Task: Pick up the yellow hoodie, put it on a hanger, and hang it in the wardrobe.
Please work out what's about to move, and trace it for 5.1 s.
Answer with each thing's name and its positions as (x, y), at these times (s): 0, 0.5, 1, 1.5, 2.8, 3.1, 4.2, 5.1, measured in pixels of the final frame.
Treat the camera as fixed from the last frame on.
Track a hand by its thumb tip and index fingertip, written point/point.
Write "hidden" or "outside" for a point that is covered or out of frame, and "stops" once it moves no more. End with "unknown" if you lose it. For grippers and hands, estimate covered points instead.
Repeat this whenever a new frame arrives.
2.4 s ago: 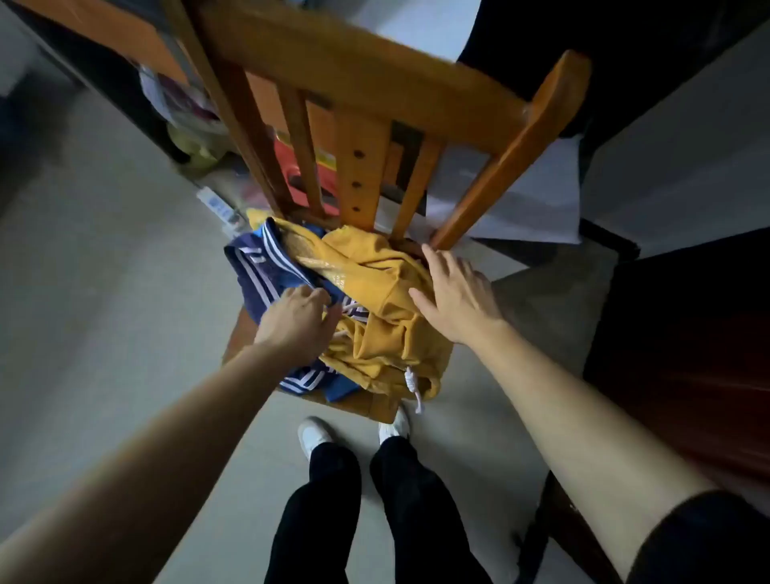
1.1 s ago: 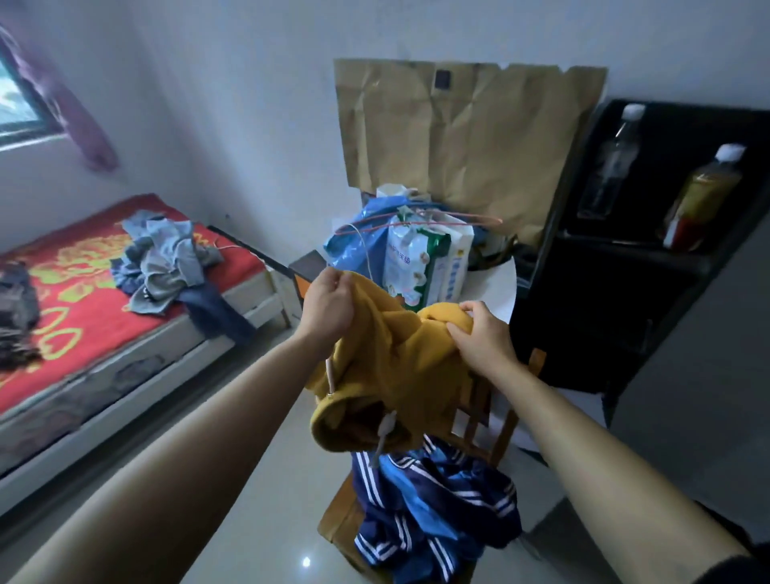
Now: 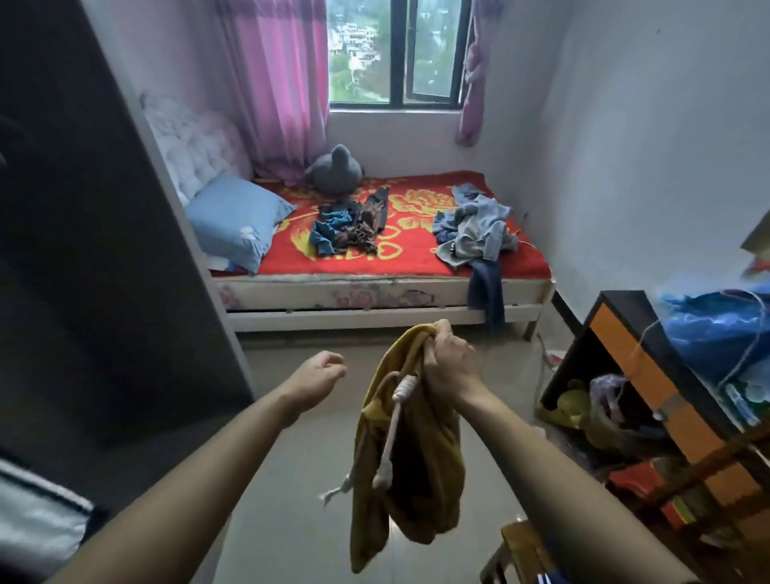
yellow hoodie: (411, 443) (305, 349) (242, 293) (176, 284) (2, 340) outside (94, 340) (85, 348)
pink wire hanger: hidden hidden outside outside outside outside (141, 223) (173, 274)
left hand: (347, 365)/(346, 358) (267, 394)/(272, 403) (158, 235)/(174, 221) (102, 219)/(95, 200) outside outside outside outside
right hand: (428, 332)/(428, 343) (330, 272)/(328, 278) (258, 281)/(265, 257) (158, 211)/(156, 226) outside outside (113, 202)/(110, 208) (130, 246)/(146, 264)

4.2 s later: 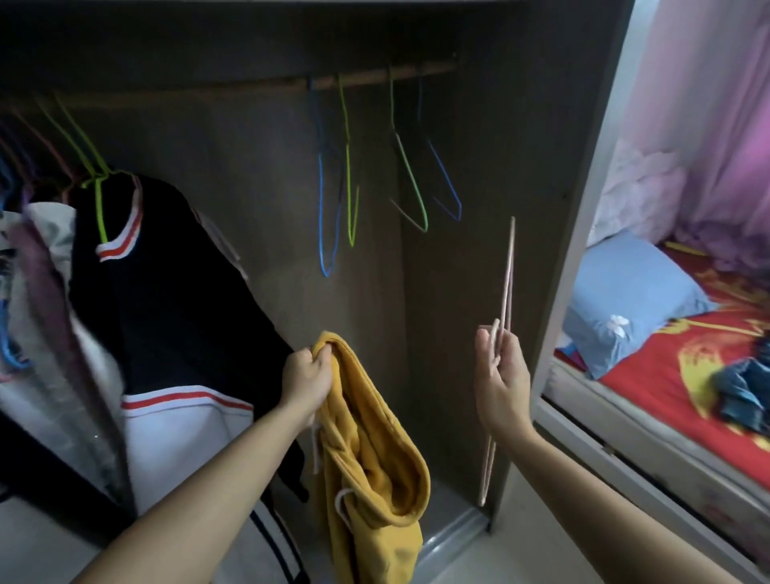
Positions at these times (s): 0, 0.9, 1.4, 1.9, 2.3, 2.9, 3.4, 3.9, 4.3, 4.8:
yellow hoodie: (371, 470) (364, 459) (369, 461) (378, 443) (381, 345) (415, 392) (398, 410) (348, 438) (337, 459) (391, 463)
pink wire hanger: (499, 349) (493, 450) (434, 472) (457, 420) (472, 376) (486, 378) (506, 386) (463, 419) (478, 416) (443, 440)
left hand: (323, 342)/(331, 366) (333, 358)/(328, 366) (348, 326)/(347, 341) (392, 404)/(387, 382) (345, 338)/(333, 325) (452, 408)/(394, 359) (366, 357)/(357, 355) (330, 331)/(326, 337) (299, 340)/(295, 346) (376, 351)/(376, 339)
right hand: (481, 335)/(474, 335) (465, 403)/(466, 441) (408, 431)/(408, 459) (450, 358)/(431, 379) (469, 319)/(452, 347) (486, 316)/(469, 343) (515, 319)/(491, 342) (441, 378)/(434, 413) (451, 369)/(449, 403) (411, 362)/(399, 375)

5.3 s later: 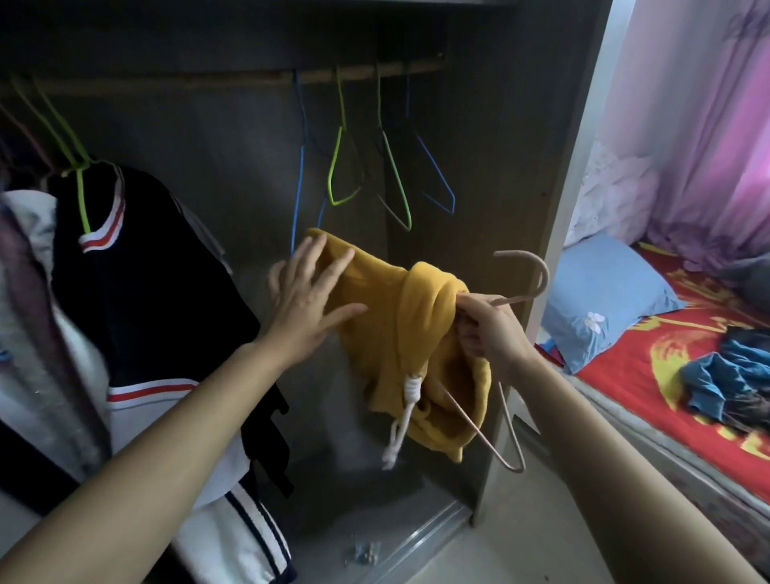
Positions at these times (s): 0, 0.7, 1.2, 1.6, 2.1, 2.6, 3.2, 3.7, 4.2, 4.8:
yellow hoodie: (403, 343) (359, 440) (350, 418) (355, 415) (389, 454) (385, 429) (402, 451) (397, 451) (401, 431) (427, 442)
pink wire hanger: (463, 361) (445, 352) (396, 317) (394, 321) (356, 341) (379, 349) (388, 362) (372, 362) (365, 352) (399, 349)
left hand: (361, 300)/(348, 250) (383, 331)/(381, 319) (388, 288)/(357, 279) (377, 281)/(346, 279) (338, 317)/(326, 328) (373, 333)/(359, 340) (389, 347)/(372, 362) (383, 344)/(359, 376) (374, 344)/(374, 364) (380, 341)/(384, 339)
right hand: (452, 293)/(469, 320) (488, 338)/(480, 353) (469, 374)/(531, 359) (410, 398)/(415, 415) (503, 352)/(503, 358) (504, 313)/(509, 330) (511, 304)/(508, 310) (535, 307)/(522, 303) (547, 297)/(533, 291) (469, 318)/(467, 298)

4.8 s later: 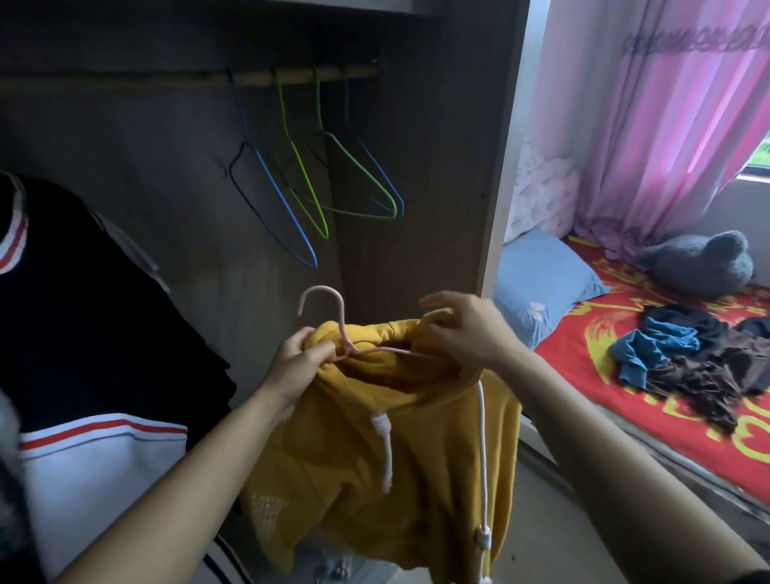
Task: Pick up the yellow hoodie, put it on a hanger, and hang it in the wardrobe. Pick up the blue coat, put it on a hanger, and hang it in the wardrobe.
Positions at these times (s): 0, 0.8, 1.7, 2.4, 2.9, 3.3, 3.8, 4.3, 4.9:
yellow hoodie: (391, 446) (374, 416) (352, 366) (283, 301) (275, 318) (285, 354) stops
pink wire hanger: (355, 355) (364, 334) (238, 217) (184, 135) (192, 158) (192, 161) hidden hidden hidden
left hand: (335, 350)/(339, 347) (322, 317)/(320, 326) (192, 235)/(206, 208) (104, 164)/(84, 83) (115, 150)/(111, 123) (265, 400)/(253, 368) (523, 482)/(507, 427) outside unknown
right hand: (422, 318)/(418, 299) (381, 316)/(392, 329) (264, 213)/(248, 220) (193, 151)/(189, 159) (216, 182)/(222, 178) (341, 378)/(354, 348) (622, 549)/(654, 504) outside unknown

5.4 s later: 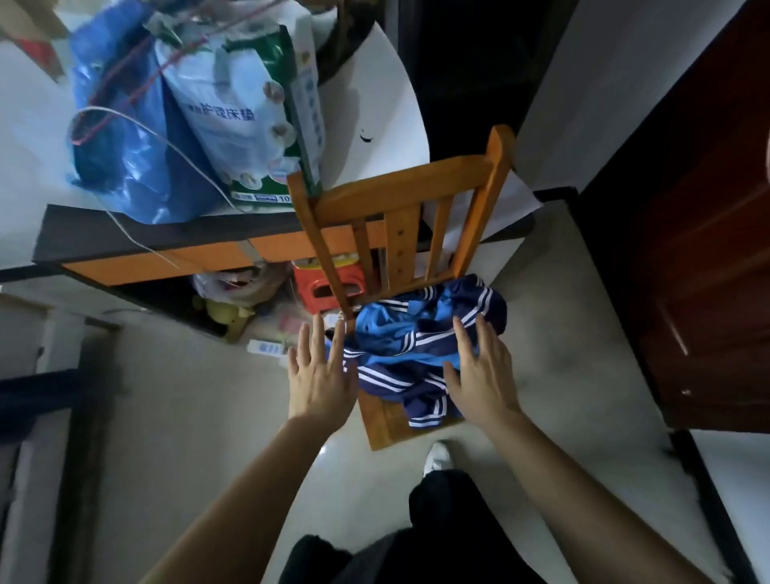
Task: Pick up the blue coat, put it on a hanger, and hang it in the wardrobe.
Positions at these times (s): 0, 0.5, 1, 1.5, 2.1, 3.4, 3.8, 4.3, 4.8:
blue coat with white stripes: (419, 343) (419, 343) (412, 330) (394, 331) (362, 345) hidden hidden hidden hidden
left hand: (354, 361)/(338, 319) (354, 373)/(349, 336) (353, 391)/(338, 383) (345, 302)/(351, 292) (97, 139)/(129, 133) unknown
right hand: (446, 363)/(460, 318) (397, 357)/(407, 327) (423, 349)/(447, 332) (431, 202)/(414, 193) (292, 197)/(260, 127) unknown

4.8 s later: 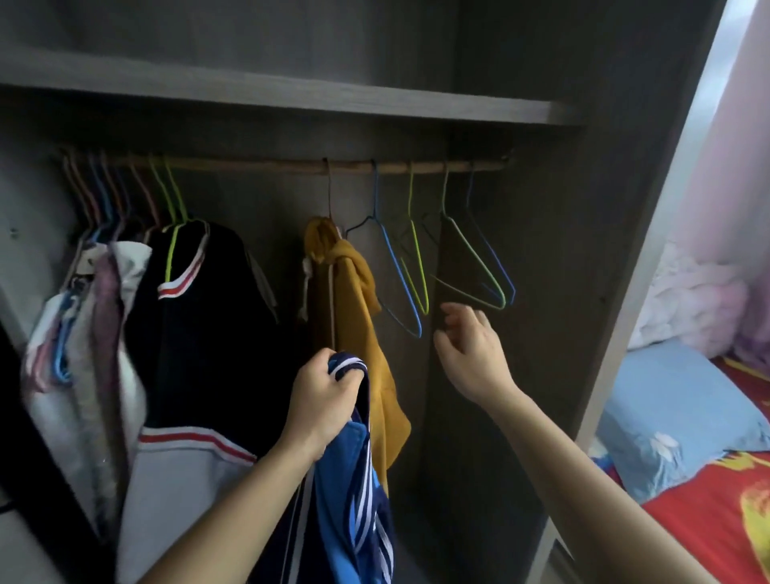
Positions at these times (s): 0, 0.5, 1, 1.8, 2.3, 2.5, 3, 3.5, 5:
blue coat with white stripes: (349, 488) (370, 455) (375, 529) outside outside outside outside outside outside
blue wire hanger: (387, 271) (388, 272) (451, 303) outside outside outside outside outside outside
left hand: (354, 374)/(356, 380) (357, 363)/(357, 367) (374, 407)/(369, 411) (470, 506)/(474, 482) (638, 567)/(637, 551) outside/(700, 576) (734, 570)/(701, 564) (680, 487)/(662, 484) (645, 521)/(575, 497)
right hand: (439, 333)/(442, 307) (383, 271)/(385, 268) (448, 332)/(454, 343) outside outside outside outside outside outside

